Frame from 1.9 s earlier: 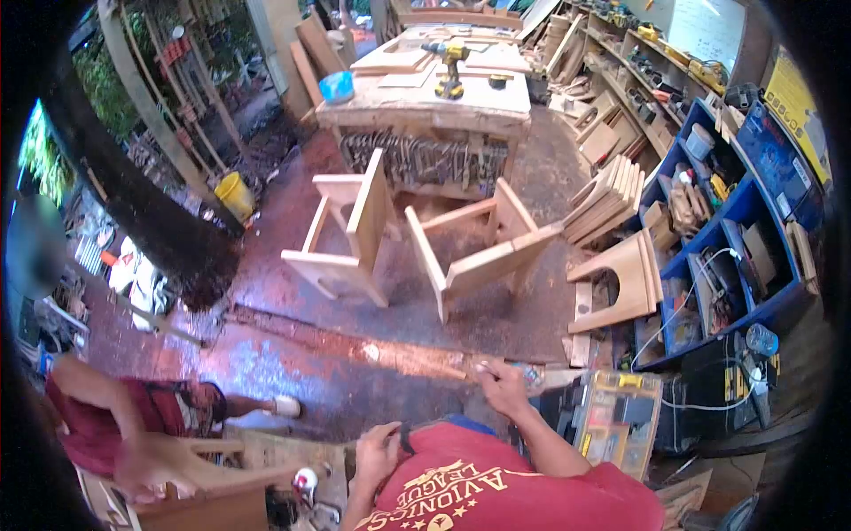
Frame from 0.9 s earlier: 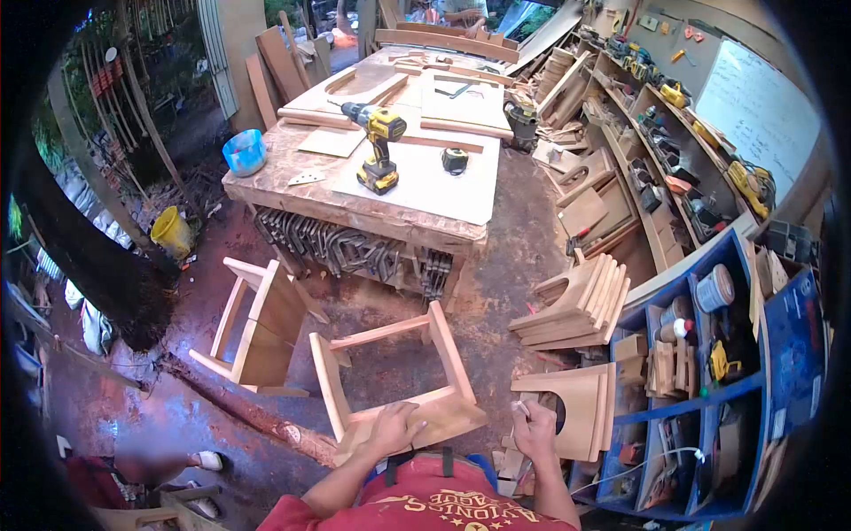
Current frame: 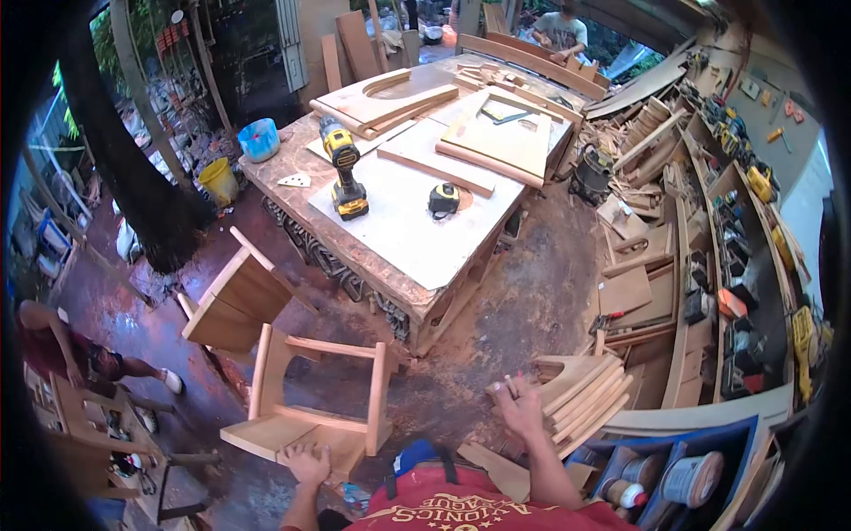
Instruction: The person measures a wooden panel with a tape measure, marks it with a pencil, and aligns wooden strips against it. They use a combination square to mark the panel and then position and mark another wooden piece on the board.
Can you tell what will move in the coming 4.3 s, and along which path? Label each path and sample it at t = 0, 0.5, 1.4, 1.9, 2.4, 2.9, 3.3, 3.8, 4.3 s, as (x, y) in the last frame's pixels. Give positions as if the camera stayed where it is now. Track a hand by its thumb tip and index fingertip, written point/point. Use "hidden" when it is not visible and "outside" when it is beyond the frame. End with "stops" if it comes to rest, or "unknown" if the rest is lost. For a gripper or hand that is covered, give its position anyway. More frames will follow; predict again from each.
arched wooden panel with rounded rail: (497, 139) (497, 139) (497, 139) (501, 141) (499, 141) (503, 119) (499, 104) (505, 71) (511, 81)
long straight wooden strip: (436, 170) (436, 170) (436, 170) (436, 170) (417, 167) (411, 186) stops
wooden pencil: (512, 388) (552, 280) (558, 166) (548, 163) (546, 141) (542, 117) (539, 98) hidden hidden
left hand: (326, 450)/(313, 445) (356, 422)/(342, 416) (516, 264)/(497, 268) (528, 188)/(517, 178) (480, 187)/(469, 183) (516, 166)/(496, 141) (500, 121)/(491, 110) (521, 84)/(510, 81) (534, 92)/(521, 91)
right hand: (500, 384)/(507, 393) (545, 284)/(550, 288) (550, 170)/(551, 176) (539, 161)/(543, 168) (536, 160)/(535, 167) (539, 115)/(543, 124) (533, 94)/(528, 105) (545, 82)/(538, 78) (536, 119)/(527, 107)

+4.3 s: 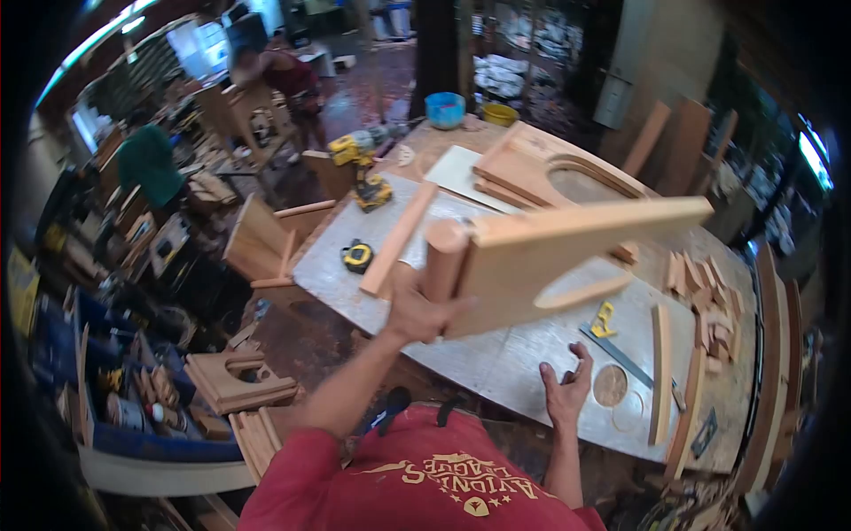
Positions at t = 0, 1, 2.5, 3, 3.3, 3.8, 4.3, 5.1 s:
arched wooden panel with rounded rail: (532, 265) (504, 287) (488, 307) stops
yellow and black tape measure: (356, 255) (356, 255) (356, 255) (356, 255) (359, 252) (322, 280) (308, 355) (331, 446)
wooden pencil: hidden (503, 315) (496, 300) (551, 381) (532, 380) (472, 358) (337, 331) (540, 378)
left hand: (472, 296)/(464, 273) (402, 272)/(407, 258) (424, 306)/(425, 294) (371, 275)/(363, 260) (373, 258)/(350, 239) (324, 278)/(324, 267) (301, 369)/(310, 328) (342, 449)/(347, 436)
right hand: (545, 368)/(574, 348) (472, 306)/(499, 280) (485, 299)/(509, 301) (541, 372)/(553, 369) (521, 371)/(532, 368) (458, 349)/(466, 347) (314, 348)/(320, 340) (528, 383)/(540, 367)

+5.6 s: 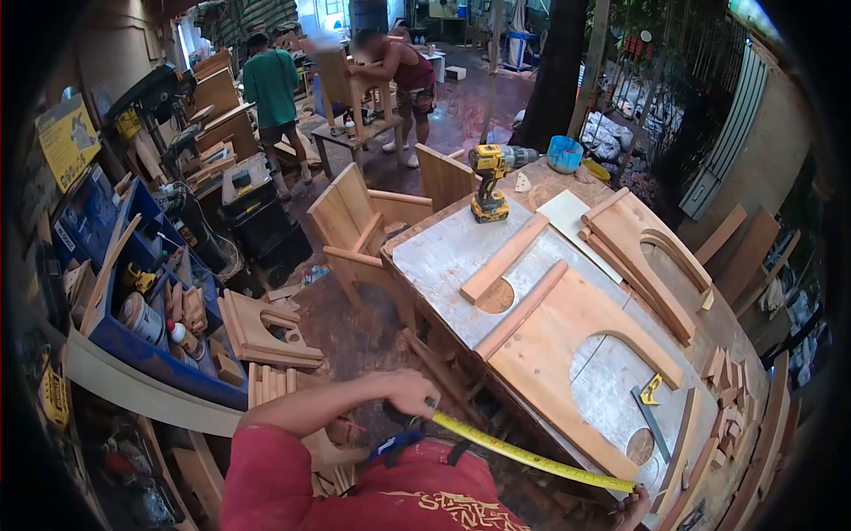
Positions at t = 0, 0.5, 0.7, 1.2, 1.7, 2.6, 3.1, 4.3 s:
yellow and black tape measure: (412, 406) (456, 346) (461, 340) (453, 332) (461, 317) (458, 327) stops
wooden pencil: hidden hidden hidden hidden hidden hidden (660, 462) (552, 379)
left hand: (429, 419)/(429, 408) (471, 346)/(470, 343) (480, 331)/(475, 329) (486, 325)/(478, 329) (473, 330)/(477, 332) (489, 340)/(474, 336) stops
right hand: (641, 486)/(636, 492) (637, 479)/(633, 485) (636, 477)/(632, 482) (634, 490)/(632, 492) (635, 481)/(631, 484) (634, 480)/(631, 486) (668, 459)/(651, 456) (532, 366)/(537, 374)

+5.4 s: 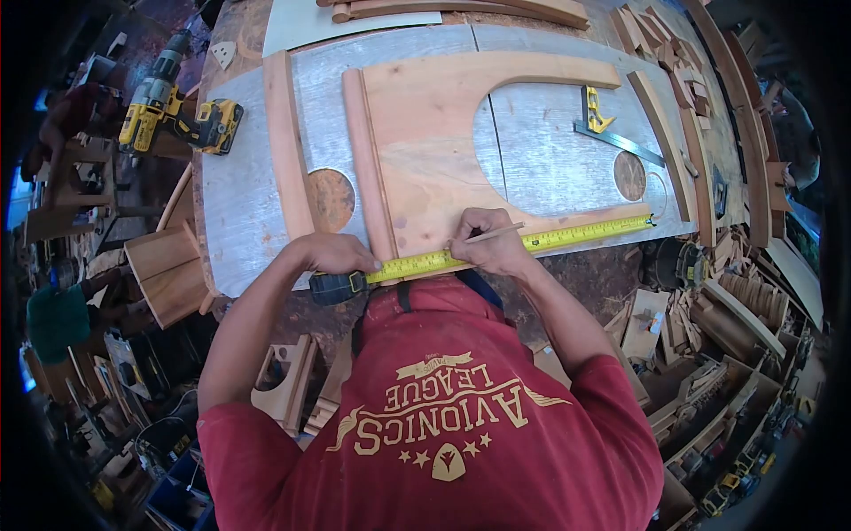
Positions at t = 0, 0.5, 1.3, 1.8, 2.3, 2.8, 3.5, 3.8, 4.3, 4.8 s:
yellow and black tape measure: (338, 285) (338, 284) (291, 159) (302, 112) (308, 115) stops
wooden pencil: (489, 234) (490, 234) (548, 206) (554, 135) (462, 41) (444, 46) (443, 47) (442, 47) (443, 47) (450, 45)
left hand: (378, 267)/(369, 269) (377, 268)/(371, 268) (331, 130)/(321, 144) (342, 88)/(321, 103) (345, 86)/(326, 100) stops
right hand: (453, 245)/(467, 247) (454, 245)/(467, 248) (497, 196)/(513, 207) (504, 132)/(518, 137) (425, 53)/(439, 56) (409, 61)/(422, 62) (411, 61)/(427, 62) stops

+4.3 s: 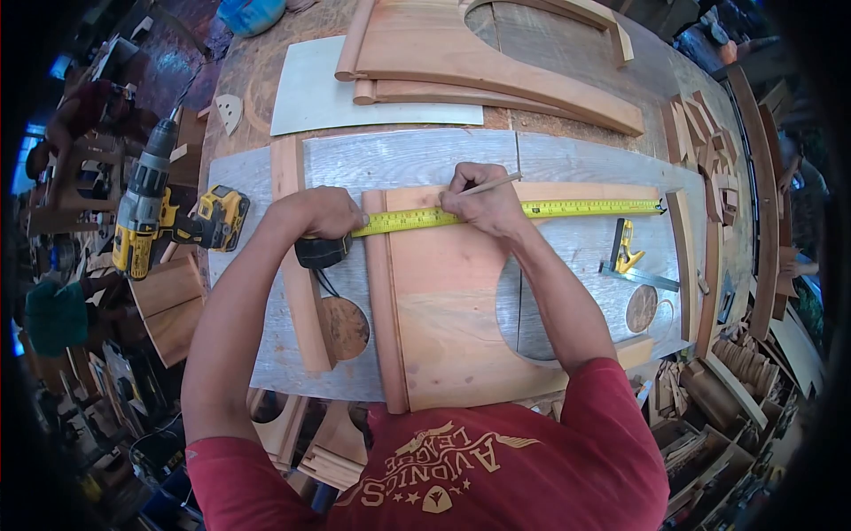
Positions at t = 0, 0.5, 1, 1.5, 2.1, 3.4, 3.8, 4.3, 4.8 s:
long straight wooden strip: (293, 263) (293, 263) (293, 263) (293, 263) (293, 263) (356, 306) (466, 316) (487, 327) (613, 407)
yellow and black tape measure: (323, 251) (323, 250) (359, 341) (254, 360) (247, 340) stops
wooden pencil: (484, 186) (492, 183) (640, 326) hidden hidden hidden hidden (487, 410) hidden
short curved wooden strip: (686, 263) (686, 263) (686, 263) (686, 263) (681, 260) (694, 299) (689, 283) stops
left hand: (365, 221)/(346, 230) (364, 224)/(346, 230) (376, 353)/(371, 311) (259, 347)/(234, 322) (402, 403)/(370, 392) (380, 387)/(355, 353) (477, 384)/(454, 352) (477, 390)/(470, 373) (534, 417)/(562, 398)
right hand: (443, 199)/(461, 203) (448, 192)/(463, 197) (620, 283)/(618, 289) (654, 394)/(656, 386) (687, 316)/(699, 304) (667, 345)/(681, 351) (645, 328)/(657, 325) (480, 423)/(498, 393) (530, 484)/(547, 468)

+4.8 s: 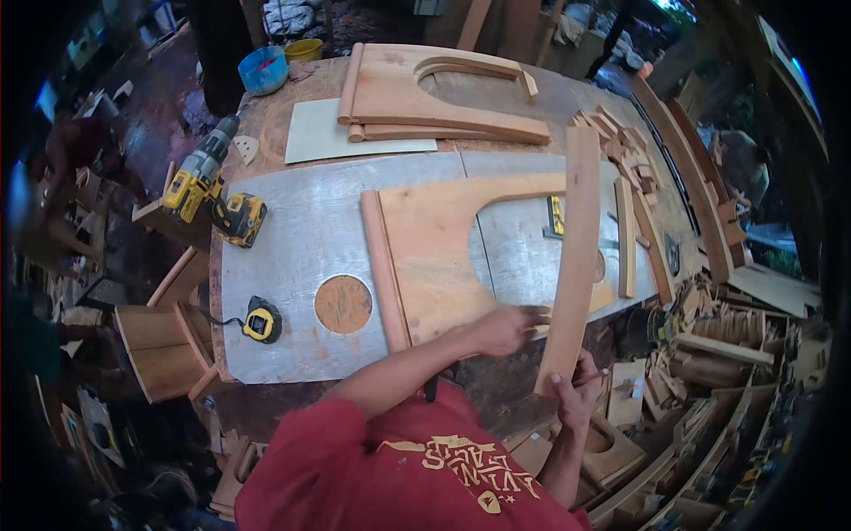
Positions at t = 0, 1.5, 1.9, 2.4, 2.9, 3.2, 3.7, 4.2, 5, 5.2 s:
long straight wooden strip: (576, 259) (447, 272) stops
left hand: (528, 327)/(543, 302) (424, 182)/(411, 177) stops
right hand: (549, 372)/(557, 356) (472, 363)/(464, 365) stops

